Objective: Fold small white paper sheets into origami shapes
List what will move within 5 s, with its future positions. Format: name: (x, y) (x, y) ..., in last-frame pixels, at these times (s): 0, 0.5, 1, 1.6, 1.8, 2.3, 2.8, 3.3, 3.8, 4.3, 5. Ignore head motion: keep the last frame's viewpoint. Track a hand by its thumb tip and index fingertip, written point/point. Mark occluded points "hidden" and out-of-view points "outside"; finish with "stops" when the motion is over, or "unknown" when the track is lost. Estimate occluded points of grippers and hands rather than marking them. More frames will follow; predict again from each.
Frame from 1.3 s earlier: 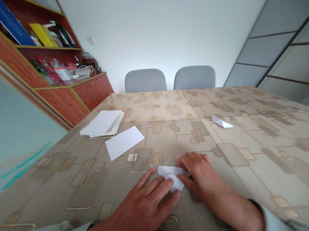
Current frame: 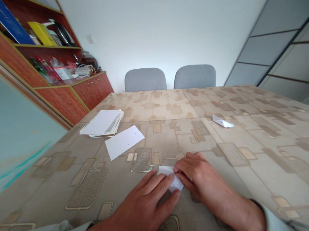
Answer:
left hand: (173, 228)/(180, 195) (175, 224)/(177, 190) (169, 177)/(165, 177) (166, 173)/(164, 181) (168, 188)/(165, 186) (171, 185)/(167, 189) (167, 180)/(163, 185) (170, 183)/(177, 181) (171, 183)/(166, 187) (173, 183)/(169, 182) (169, 168)/(167, 177)
right hand: (176, 174)/(180, 181) (190, 174)/(183, 171) (183, 178)/(180, 174) (173, 171)/(181, 178) (172, 176)/(179, 180) (181, 179)/(187, 186) (182, 175)/(181, 176) (189, 166)/(188, 172) (181, 179)/(183, 182) (177, 174)/(182, 183) (175, 168)/(181, 175)

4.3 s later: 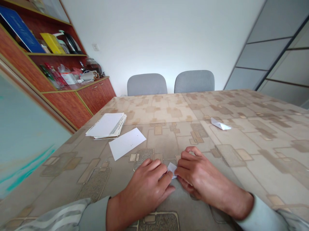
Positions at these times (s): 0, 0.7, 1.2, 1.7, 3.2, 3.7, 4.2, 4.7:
folded white origami paper: (173, 171) (173, 175) (173, 178) (172, 182) (170, 164) (171, 166) (172, 164) (172, 163)
left hand: (173, 182)/(169, 181) (169, 166)/(167, 176) (171, 171)/(168, 178) (172, 173)/(167, 180) (173, 164)/(171, 166) (175, 162)/(171, 166) (172, 161)/(172, 166) (172, 163)/(171, 167)
right hand: (177, 173)/(181, 181) (175, 166)/(181, 174) (176, 168)/(177, 166) (173, 175)/(176, 175) (173, 168)/(170, 166) (170, 170)/(170, 166) (173, 166)/(172, 166) (174, 164)/(174, 166)

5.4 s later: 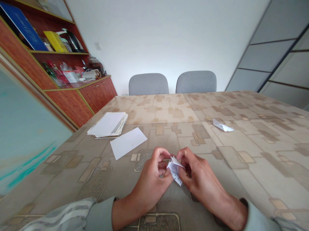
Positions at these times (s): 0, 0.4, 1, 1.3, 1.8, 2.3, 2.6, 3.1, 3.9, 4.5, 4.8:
folded white origami paper: (174, 169) (176, 167) (173, 169) (174, 171) (171, 164) (174, 168) (178, 172) (179, 168) (177, 163) (175, 172) (177, 167)
left hand: (173, 171)/(171, 159) (179, 175)/(175, 157) (162, 166)/(169, 171) (163, 167)/(170, 169) (171, 160)/(167, 166) (173, 164)/(168, 168) (175, 166)/(172, 169) (174, 169)/(173, 173) (170, 163)/(169, 164) (171, 166)/(169, 171) (170, 166)/(169, 170)
right hand: (181, 168)/(179, 164) (180, 164)/(179, 164) (180, 167)/(179, 165) (175, 164)/(178, 168) (176, 163)/(178, 172) (178, 161)/(182, 172) (177, 162)/(182, 171) (177, 163)/(181, 171) (178, 166)/(179, 166) (178, 165)/(183, 172) (178, 165)/(179, 165)

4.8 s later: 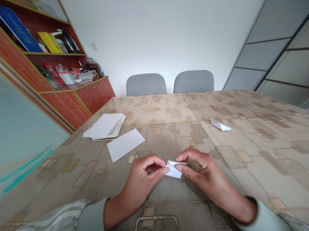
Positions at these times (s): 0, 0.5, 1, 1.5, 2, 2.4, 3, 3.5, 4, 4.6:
folded white origami paper: (174, 169) (173, 174) (171, 178) (172, 184) (172, 184) (172, 184) (166, 179) (171, 182) stops
left hand: (168, 168)/(166, 172) (168, 172)/(170, 176) (166, 181)/(165, 184) (165, 188)/(166, 185) (164, 189)/(169, 188) (166, 192)/(170, 186) (164, 176)/(164, 181) (168, 193)/(170, 194) (166, 189)/(166, 191) (162, 178)/(161, 182)
right hand: (175, 166)/(176, 166) (174, 177)/(180, 181) (174, 185)/(179, 191) (171, 181)/(169, 184) (173, 180)/(177, 183) (176, 177)/(179, 184) (169, 201)/(163, 201) (178, 198)/(180, 205) (178, 192)/(178, 193) (180, 179)/(169, 173)

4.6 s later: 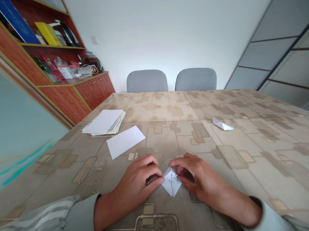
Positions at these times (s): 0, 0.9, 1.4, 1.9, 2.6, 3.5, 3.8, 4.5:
folded white origami paper: (171, 182) (172, 183) (171, 183) (171, 185) (170, 170) (169, 173) (168, 177) (169, 166)
left hand: (163, 177)/(161, 180) (168, 182)/(167, 182) (168, 179)/(166, 170) (168, 180)/(166, 174) (166, 168)/(166, 172) (164, 167)/(169, 155) (171, 181)/(175, 167) (163, 164)/(160, 164)
right hand: (180, 177)/(170, 171) (176, 174)/(171, 176) (179, 178)/(174, 174) (175, 175)/(171, 174) (168, 170)/(174, 177) (172, 168)/(178, 176) (170, 174)/(176, 181) (173, 170)/(175, 173)

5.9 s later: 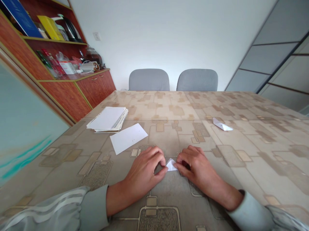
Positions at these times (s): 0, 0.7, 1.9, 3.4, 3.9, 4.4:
folded white origami paper: (171, 165) (171, 164) (172, 171) (172, 164) stops
left hand: (165, 167)/(165, 167) (169, 168)/(163, 175) (168, 163)/(169, 172) (172, 164)/(168, 161) (166, 166)/(170, 167) (165, 170)/(167, 169)
right hand: (175, 165)/(180, 168) (170, 173)/(175, 173) (174, 171)/(175, 176) (172, 168)/(174, 168) (175, 169)/(173, 164) (175, 167)/(171, 166)

